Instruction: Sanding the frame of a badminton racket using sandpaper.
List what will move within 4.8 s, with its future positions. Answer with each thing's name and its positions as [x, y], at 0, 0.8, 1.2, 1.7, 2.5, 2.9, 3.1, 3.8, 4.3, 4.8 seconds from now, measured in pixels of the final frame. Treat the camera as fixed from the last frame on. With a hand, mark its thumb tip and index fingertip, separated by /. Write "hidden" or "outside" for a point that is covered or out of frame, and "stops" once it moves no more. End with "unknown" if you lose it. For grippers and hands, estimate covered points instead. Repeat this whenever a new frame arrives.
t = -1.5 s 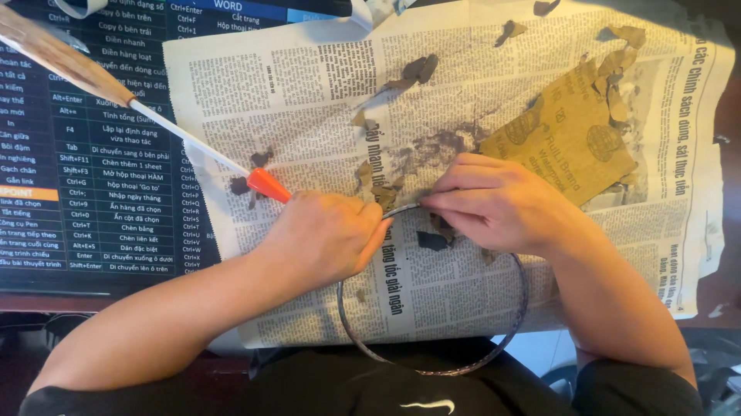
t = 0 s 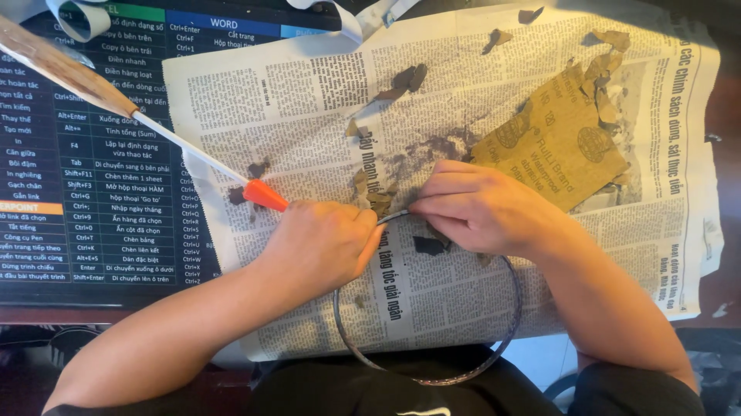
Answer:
small dark piece of sandpaper: hidden hidden hidden hidden hidden [415, 210] [442, 220] hidden hidden hidden
right hand: [425, 220]/[413, 208] [429, 229]/[412, 211] [424, 228]/[409, 210] [431, 222]/[418, 207] [434, 224]/[422, 210] [438, 234]/[432, 218] [445, 205]/[442, 193] [437, 216]/[428, 205] [429, 219]/[418, 204] [443, 223]/[426, 204]

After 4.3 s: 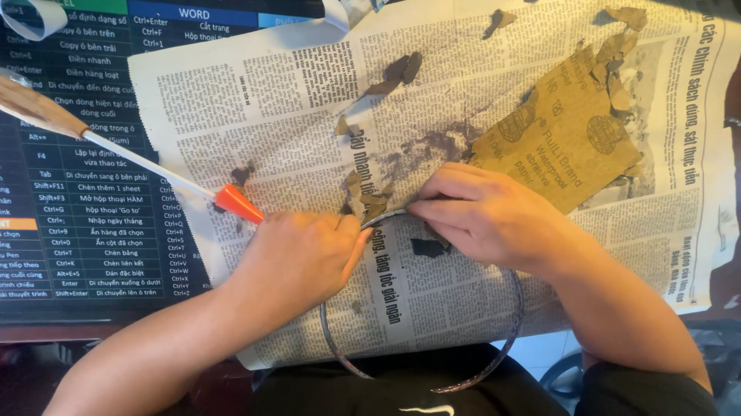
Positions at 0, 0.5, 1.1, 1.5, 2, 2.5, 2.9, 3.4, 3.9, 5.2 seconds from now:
left hand: [370, 238]/[339, 244] [370, 241]/[339, 246] [369, 242]/[338, 247] [370, 241]/[338, 248] [370, 241]/[340, 247] [369, 241]/[340, 249] [370, 243]/[340, 249] [370, 243]/[339, 251] [370, 245]/[341, 252] [377, 253]/[346, 252]
right hand: [425, 227]/[413, 212] [440, 230]/[422, 211] [438, 227]/[423, 214] [435, 225]/[424, 212] [429, 231]/[411, 212] [423, 231]/[405, 213] [411, 229]/[397, 214] [410, 231]/[400, 217] [420, 230]/[411, 216] [425, 221]/[415, 202]

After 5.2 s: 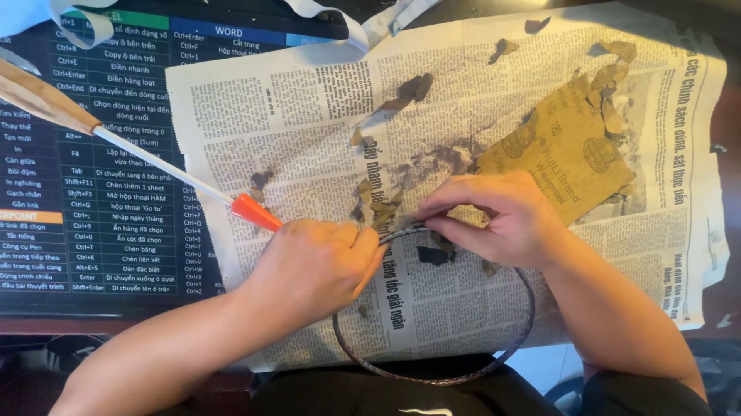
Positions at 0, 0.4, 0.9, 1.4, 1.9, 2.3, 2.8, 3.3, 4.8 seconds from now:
left hand: [385, 257]/[355, 256] [384, 253]/[352, 253] [380, 248]/[352, 252] stops
right hand: [432, 228]/[423, 209] [425, 239]/[419, 217] [422, 235]/[405, 216] [428, 230]/[411, 212] [419, 228]/[403, 214] [418, 232]/[401, 219] [422, 231]/[412, 219] [426, 232]/[415, 218] [423, 237]/[411, 224]

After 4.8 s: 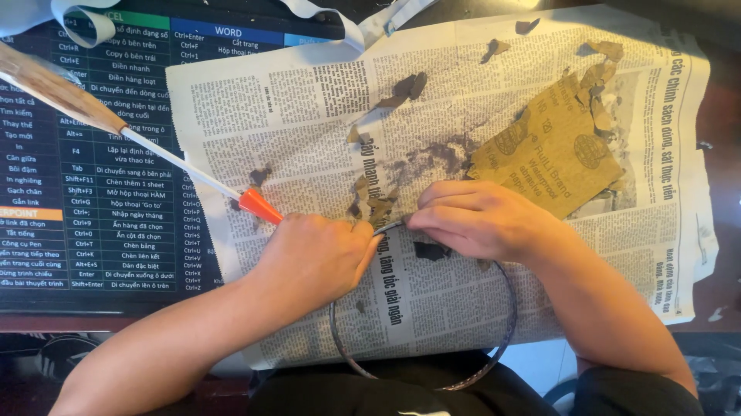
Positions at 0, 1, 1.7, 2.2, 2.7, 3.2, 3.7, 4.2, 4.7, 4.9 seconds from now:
unstrung badminton racket with white shaft and orange cone: [259, 206] [262, 199] [260, 189] [256, 177] [252, 175] [254, 174] [252, 176] stops
small dark piece of sandpaper: hidden [442, 221] [447, 222] [424, 214] [434, 212] [432, 212] [420, 219] [420, 204] stops
left hand: [377, 245]/[349, 248] [366, 253]/[375, 230] [385, 247]/[399, 228] [376, 232]/[390, 213] [369, 227]/[386, 209] [366, 229]/[389, 206] [361, 231]/[387, 208] [360, 233]/[387, 206] [359, 236]/[369, 215] [361, 235]/[373, 208]
right hand: [422, 234]/[410, 221] [432, 231]/[424, 220] [430, 233]/[428, 220] [415, 229]/[416, 212] [421, 217]/[423, 203] [417, 216]/[418, 199] [404, 223]/[404, 208] [429, 209]/[434, 200] [421, 204]/[419, 158] [417, 205]/[418, 187]

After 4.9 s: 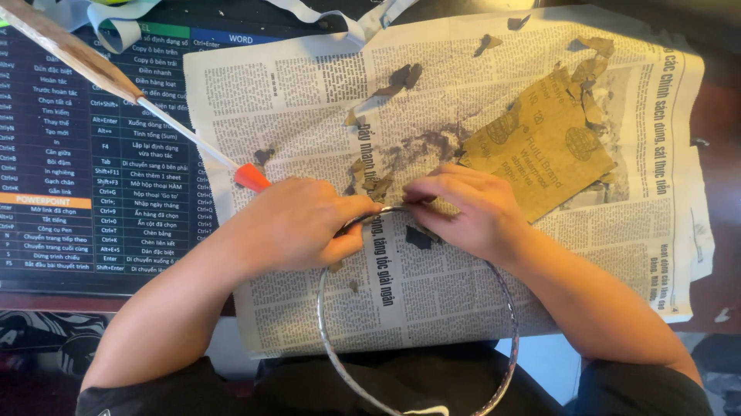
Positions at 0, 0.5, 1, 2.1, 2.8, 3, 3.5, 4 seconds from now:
small dark piece of sandpaper: [417, 203] [401, 207] [408, 207] [414, 202] hidden hidden hidden hidden
right hand: [411, 209]/[410, 190] [406, 228]/[399, 210] [419, 232]/[409, 217] [414, 231]/[396, 207] stops

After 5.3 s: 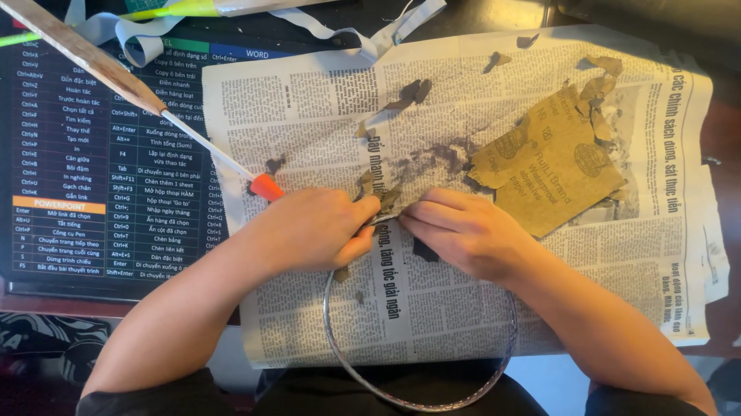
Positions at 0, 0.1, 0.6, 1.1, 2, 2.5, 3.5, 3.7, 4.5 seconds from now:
unstrung badminton racket with white shaft and orange cone: [267, 188] [268, 189] [269, 189] [269, 190] [269, 192] [270, 193] [271, 193] [272, 193] [297, 165]
small dark piece of sandpaper: hidden hidden hidden hidden hidden [425, 222] [407, 219] [420, 216] hidden
left hand: [369, 233]/[355, 222] [370, 234]/[356, 222] [369, 234]/[355, 222] [368, 234]/[355, 222] [369, 236]/[356, 221] [375, 236]/[361, 228] [377, 237]/[357, 234] [378, 238]/[354, 234] [381, 249]/[360, 215]
right hand: [424, 241]/[405, 215] [428, 240]/[409, 216] [419, 245]/[397, 219] [421, 244]/[402, 219] [434, 239]/[417, 220] [425, 230]/[416, 211] [406, 227]/[399, 210] [422, 223]/[414, 207] [438, 205]/[430, 192]

